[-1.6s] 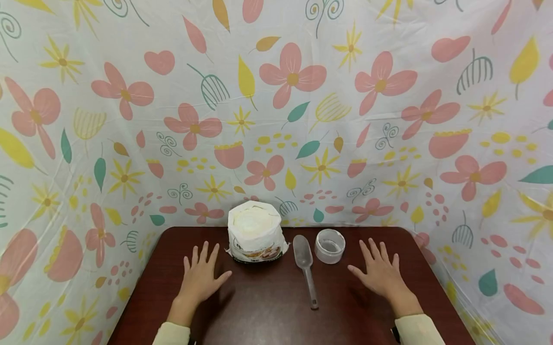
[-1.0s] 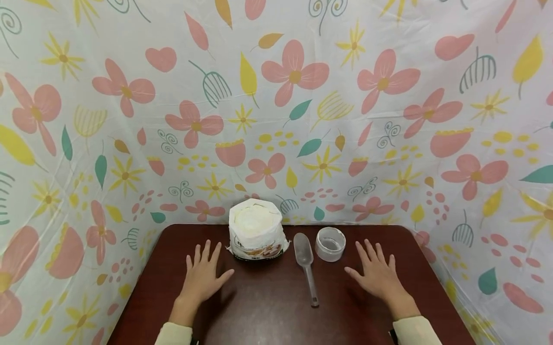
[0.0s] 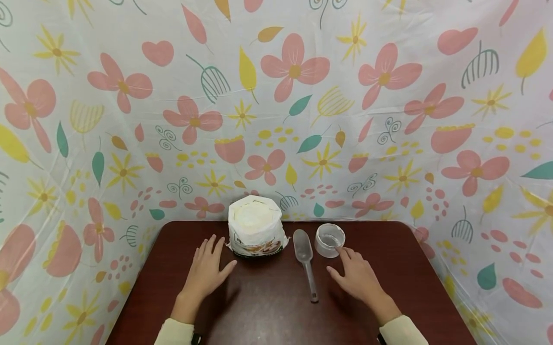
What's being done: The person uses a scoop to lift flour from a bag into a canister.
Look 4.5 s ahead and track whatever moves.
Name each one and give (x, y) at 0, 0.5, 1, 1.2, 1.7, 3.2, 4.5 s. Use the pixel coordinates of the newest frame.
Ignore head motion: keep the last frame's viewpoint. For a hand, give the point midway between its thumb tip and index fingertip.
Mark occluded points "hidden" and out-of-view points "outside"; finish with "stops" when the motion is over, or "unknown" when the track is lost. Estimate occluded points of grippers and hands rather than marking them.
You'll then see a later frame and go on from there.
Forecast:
left hand: (238, 249) (237, 241) (237, 233) (237, 230) (237, 223) (240, 216) (240, 216)
right hand: (341, 257) (331, 259) (324, 265) (323, 265) (318, 268) stops

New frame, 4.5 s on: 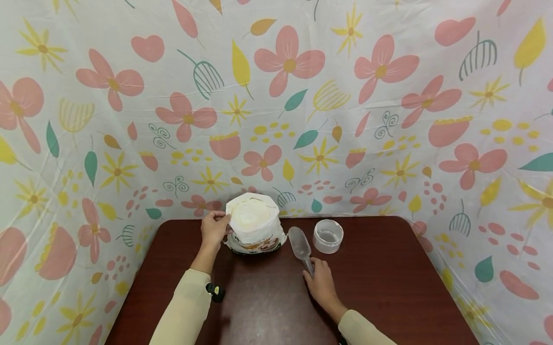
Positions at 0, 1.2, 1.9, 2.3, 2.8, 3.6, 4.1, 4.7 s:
clear plastic scoop: (303, 253) (303, 254) (307, 255) (309, 251) (310, 246) (316, 234) (318, 223) (313, 213)
right hand: (316, 265) (320, 262) (325, 263) (329, 261) (332, 256) (343, 240) (345, 230) (342, 220)

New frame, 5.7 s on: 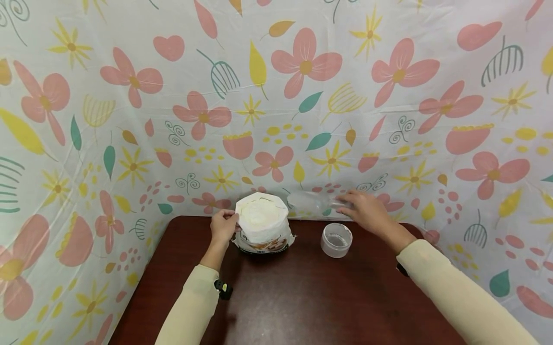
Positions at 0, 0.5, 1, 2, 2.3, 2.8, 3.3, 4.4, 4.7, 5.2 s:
clear plastic scoop: (316, 203) (309, 198) (303, 197) (292, 200) (291, 200) (289, 202) (287, 202) (282, 205) stops
right hand: (345, 205) (337, 199) (327, 196) (320, 194) (317, 195) (311, 196) (308, 199) (297, 203) stops

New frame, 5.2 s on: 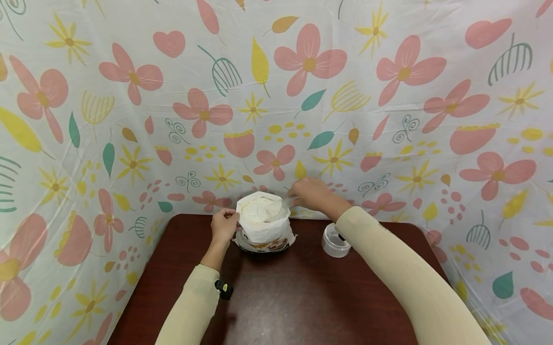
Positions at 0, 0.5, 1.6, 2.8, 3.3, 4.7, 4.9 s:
clear plastic scoop: (283, 206) (284, 204) (288, 204) (303, 203) (317, 206) (355, 222) (358, 225)
right hand: (299, 203) (304, 201) (312, 205) (333, 206) (347, 211) (385, 228) (387, 230)

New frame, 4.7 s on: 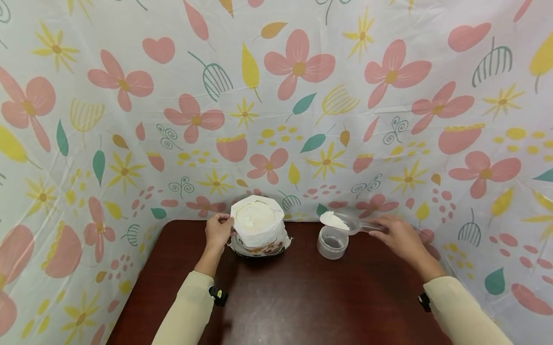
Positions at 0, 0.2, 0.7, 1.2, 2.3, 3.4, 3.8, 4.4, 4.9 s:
clear plastic scoop: (349, 223) (352, 226) (355, 230) (354, 234) (349, 232) (345, 232) (344, 230) (345, 229) (349, 227)
right hand: (378, 228) (380, 230) (384, 233) (380, 233) (373, 228) (366, 226) (365, 224) (366, 221) (370, 223)

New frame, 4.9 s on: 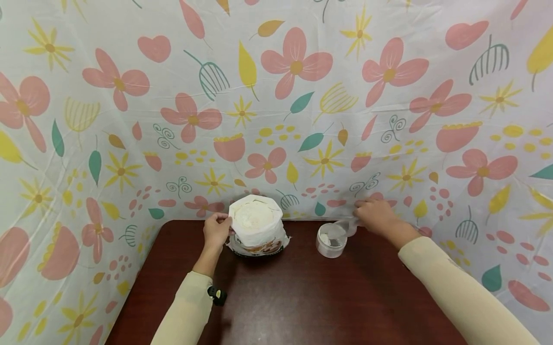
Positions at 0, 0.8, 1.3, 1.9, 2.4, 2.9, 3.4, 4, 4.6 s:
clear plastic scoop: (347, 226) (350, 224) (349, 222) (350, 225) (344, 218) (330, 210) (315, 206) (298, 203) (288, 202)
right hand: (368, 221) (376, 223) (378, 230) (378, 237) (372, 229) (360, 217) (346, 207) (323, 198) (312, 196)

